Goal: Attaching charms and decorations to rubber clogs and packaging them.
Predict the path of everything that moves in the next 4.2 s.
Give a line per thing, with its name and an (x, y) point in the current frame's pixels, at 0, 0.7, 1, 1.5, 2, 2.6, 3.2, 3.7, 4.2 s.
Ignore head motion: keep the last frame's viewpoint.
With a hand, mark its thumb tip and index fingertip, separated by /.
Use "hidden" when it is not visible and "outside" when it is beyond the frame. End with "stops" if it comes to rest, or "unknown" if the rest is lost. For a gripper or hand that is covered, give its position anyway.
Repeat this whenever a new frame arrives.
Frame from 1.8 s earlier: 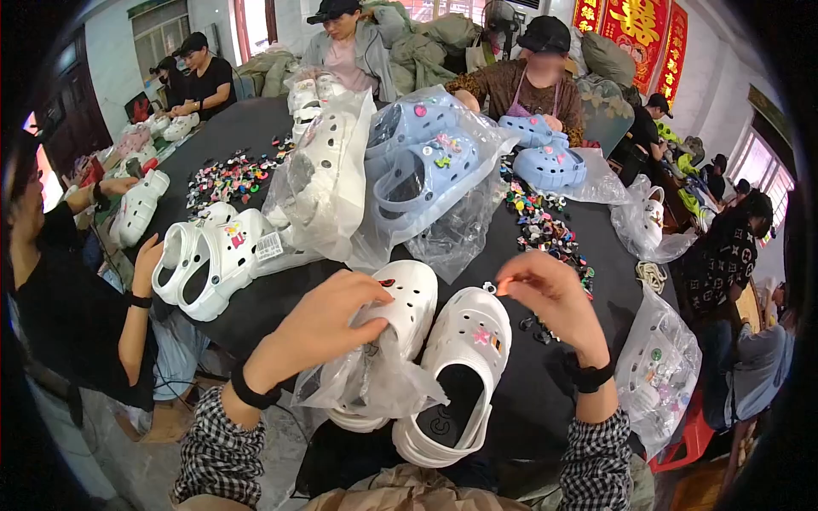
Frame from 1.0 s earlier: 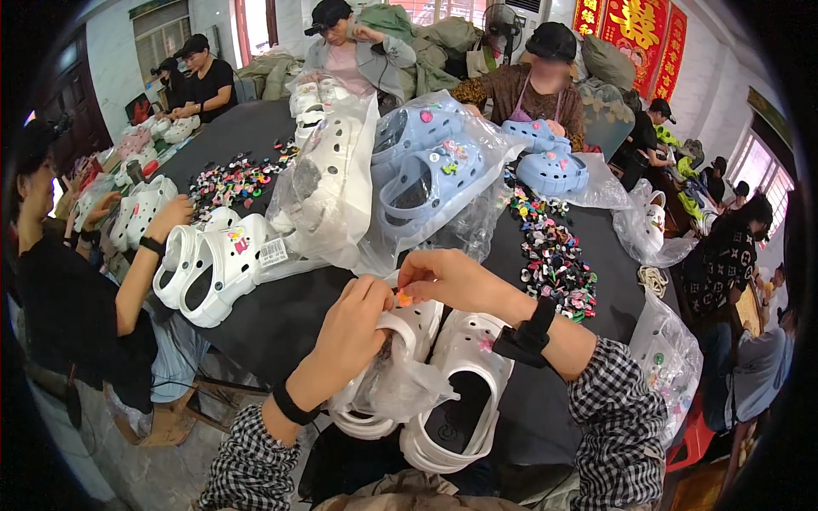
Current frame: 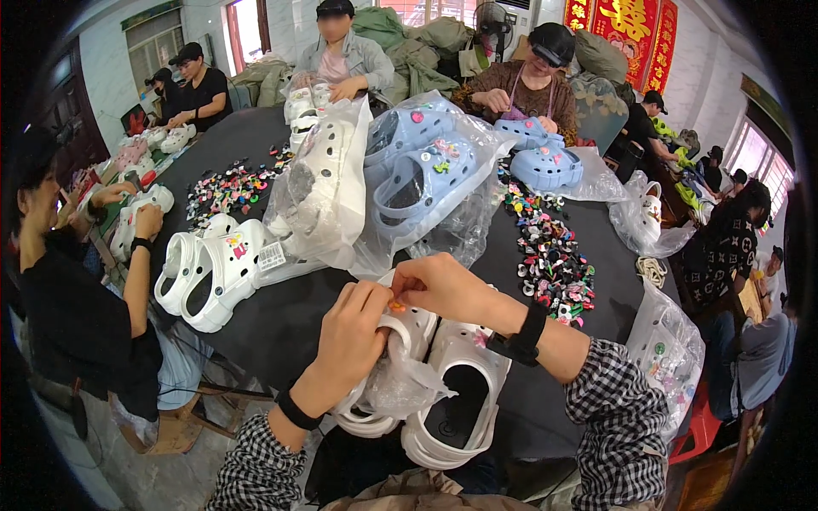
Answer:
white clog with red bow charm: (394, 354) (392, 346) (395, 345) (389, 348) (396, 342) (396, 334) (386, 323) (378, 321) (318, 327)
white clog with pink charm: (458, 387) (458, 387) (458, 387) (458, 387) (458, 380) (464, 375) (448, 373) (445, 371) (380, 379)
small orange charm: (397, 305) hidden hidden hidden (396, 306) (396, 306) (386, 294) (394, 294) (327, 306)
left hand: (380, 324)/(388, 300) (378, 327)/(390, 306) (378, 328)/(390, 308) (378, 327)/(390, 310) (378, 326)/(389, 305) (413, 425)/(397, 382) (417, 390)/(381, 338) (414, 370)/(393, 337) (330, 376)/(320, 345)
right hand: (404, 300)/(399, 293) (413, 322)/(401, 312) (412, 319)/(403, 314) (410, 318)/(409, 302) (467, 340)/(453, 321) (493, 419)/(513, 351) (471, 422)/(499, 349) (479, 419)/(502, 344) (460, 429)/(447, 373)

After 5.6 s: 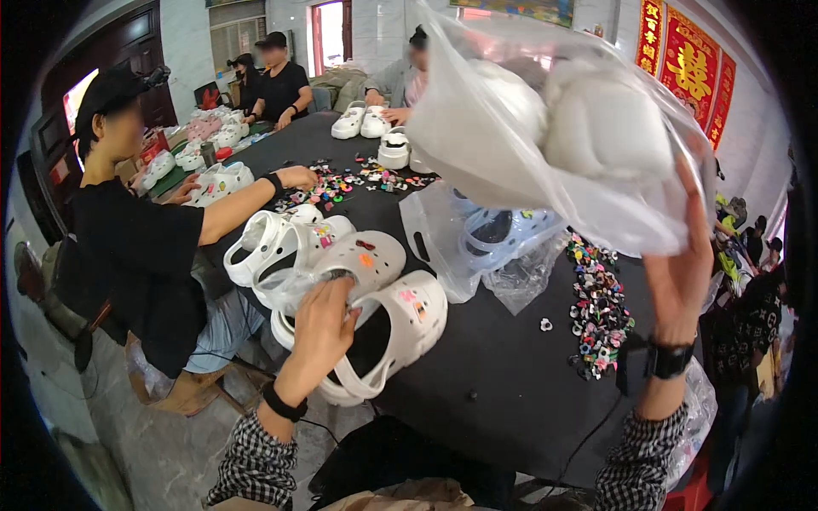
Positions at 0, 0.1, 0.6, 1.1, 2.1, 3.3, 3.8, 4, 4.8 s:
white clog with red bow charm: (345, 275) (356, 264) (367, 238) (363, 255) stops
white clog with pink charm: (386, 332) (399, 320) (401, 296) (414, 303) stops
small orange charm: (366, 259) (382, 249) (383, 230) (391, 234) stops
pair of white clogs with scalloped straps: (562, 121) (608, 198) (577, 359) (578, 363) (557, 366) (539, 414) (525, 367) stops
translucent plastic shoe bag: (556, 134) (605, 211) (573, 370) (573, 374) (552, 380) (689, 339) (698, 405) (650, 440) outside
left hand: (354, 313)/(349, 286) (369, 299)/(367, 273) (364, 276)/(361, 246) (494, 484)/(523, 477) (514, 445)/(530, 421) (468, 490)/(484, 468) (407, 454)/(417, 442) (342, 456)/(344, 445) (306, 502)/(308, 502)
right hand: (700, 197)/(670, 155) (729, 268)/(712, 225) (615, 447)/(612, 425) (577, 469)/(593, 447) (593, 310)/(596, 312) (779, 312)/(776, 309) unknown

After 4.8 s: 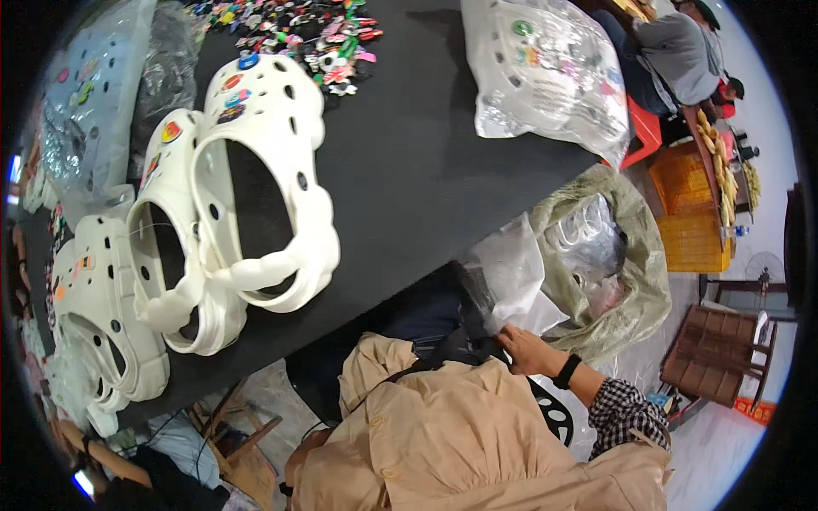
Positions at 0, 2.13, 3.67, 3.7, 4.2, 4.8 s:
translucent plastic shoe bag: (511, 275) (478, 255) (450, 266) (452, 267) (470, 268) (479, 289)
left hand: (350, 448)/(352, 443) (345, 364)/(347, 357) (321, 399)/(318, 379) (321, 392)/(318, 371) (404, 375)/(421, 372) (412, 350)/(424, 340)
right hand: (505, 370)/(499, 342) (440, 309)/(436, 289) (425, 327)/(425, 316) (427, 328)/(427, 317) (441, 338)/(445, 325) (469, 374)/(459, 361)

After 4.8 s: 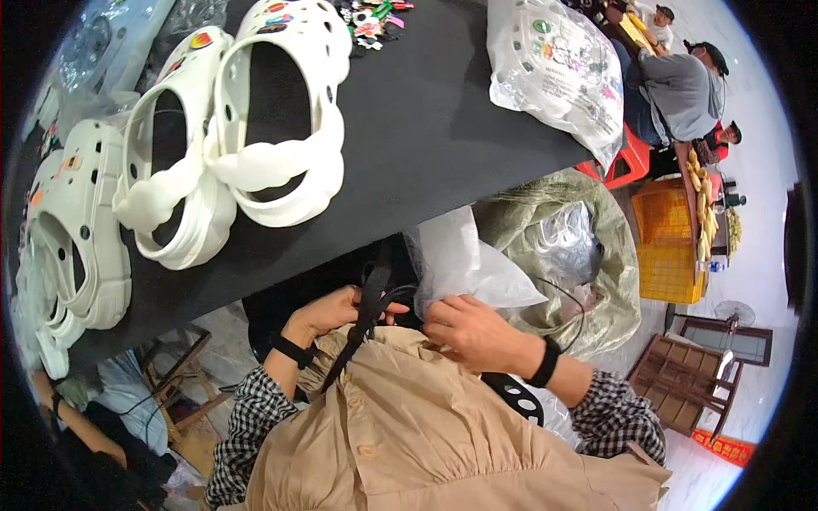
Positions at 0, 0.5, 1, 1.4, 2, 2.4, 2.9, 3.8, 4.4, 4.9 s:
translucent plastic shoe bag: (463, 262) (447, 254) (451, 269) (458, 255) (466, 242) (467, 241) (507, 272) (445, 234) (460, 237) hidden
left hand: (387, 317)/(399, 311) (387, 315)/(398, 304) (384, 317)/(396, 300) (380, 310)/(395, 299) (377, 309)/(390, 294) (396, 279)/(398, 275) (434, 283)/(441, 282) (335, 305)/(338, 286) (251, 324)/(248, 316) (265, 334)/(263, 341)
right hand: (443, 349)/(435, 333) (418, 332)/(418, 320) (433, 352)/(430, 343) (402, 307)/(409, 294) (416, 304)/(416, 269) (438, 285)/(424, 270) (492, 353)/(489, 335) (385, 291)/(386, 284) (484, 239)/(474, 230) unknown

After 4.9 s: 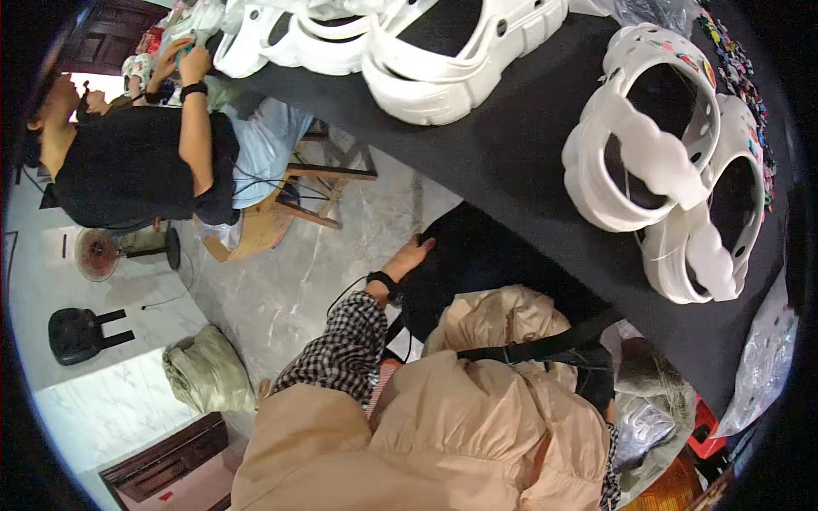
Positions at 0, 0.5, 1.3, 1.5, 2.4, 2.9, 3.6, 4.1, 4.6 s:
translucent plastic shoe bag: hidden hidden hidden hidden (627, 367) (662, 491) (691, 75) (698, 191) (762, 284)
left hand: (435, 239)/(422, 237) (503, 241)/(496, 226) (479, 218)/(468, 217) (539, 179)/(525, 176) (475, 221)/(477, 207) (489, 314)/(510, 284) (519, 50)/outside (524, 222)/(615, 229) (553, 214)/(572, 189)

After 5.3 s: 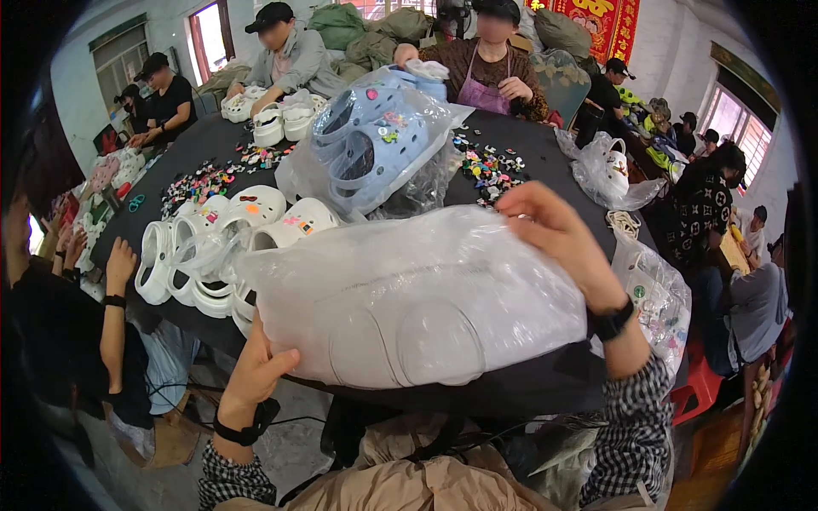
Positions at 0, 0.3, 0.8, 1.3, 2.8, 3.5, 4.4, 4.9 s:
translucent plastic shoe bag: (415, 300) (415, 308) (408, 309) (398, 315) (327, 305) (354, 345) (479, 344) (479, 354)
left hand: (297, 353)/(281, 295) (289, 357)/(279, 296) (297, 359)/(275, 293) (277, 369)/(295, 354) (379, 347)/(337, 256) (421, 411)/(297, 302) (478, 362)/(468, 282) (467, 381)/(461, 311)
right hand: (514, 235)/(506, 215) (526, 240)/(522, 212) (485, 352)/(444, 316) (548, 347)/(506, 313) (361, 372)/(345, 246) (398, 387)/(368, 306) (513, 320)/(499, 284) (486, 310)/(484, 297)

